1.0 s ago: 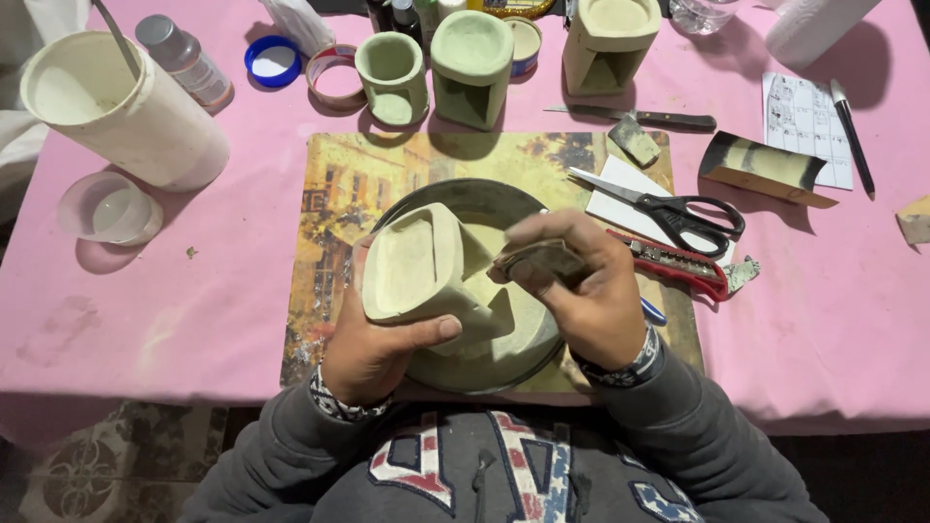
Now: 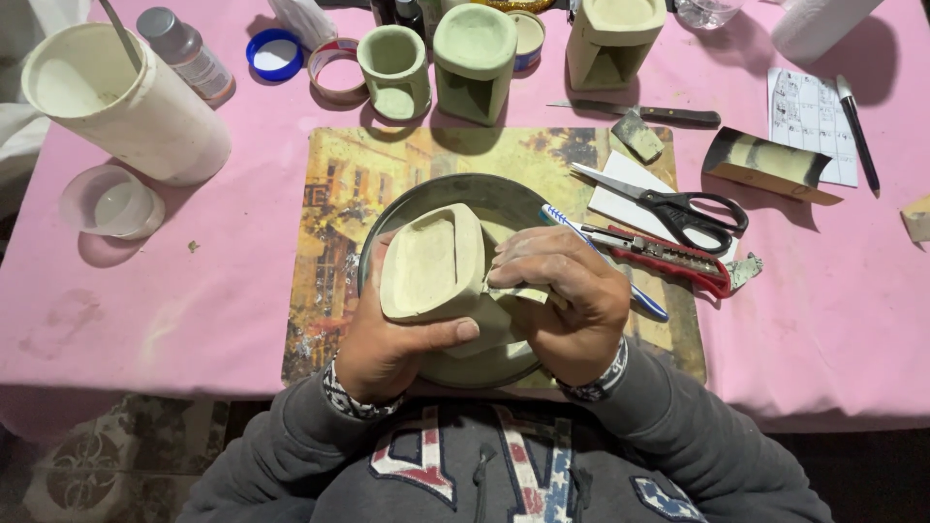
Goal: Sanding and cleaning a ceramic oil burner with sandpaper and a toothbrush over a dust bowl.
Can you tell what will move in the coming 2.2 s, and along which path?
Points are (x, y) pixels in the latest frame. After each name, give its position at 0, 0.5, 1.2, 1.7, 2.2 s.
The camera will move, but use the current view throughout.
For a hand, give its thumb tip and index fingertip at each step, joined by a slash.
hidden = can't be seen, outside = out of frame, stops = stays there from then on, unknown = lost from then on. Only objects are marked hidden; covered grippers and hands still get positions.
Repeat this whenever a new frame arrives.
right hand: (500, 299)/(503, 279) (512, 289)/(504, 267) (508, 294)/(495, 274) (526, 282)/(510, 263) (532, 291)/(508, 270)

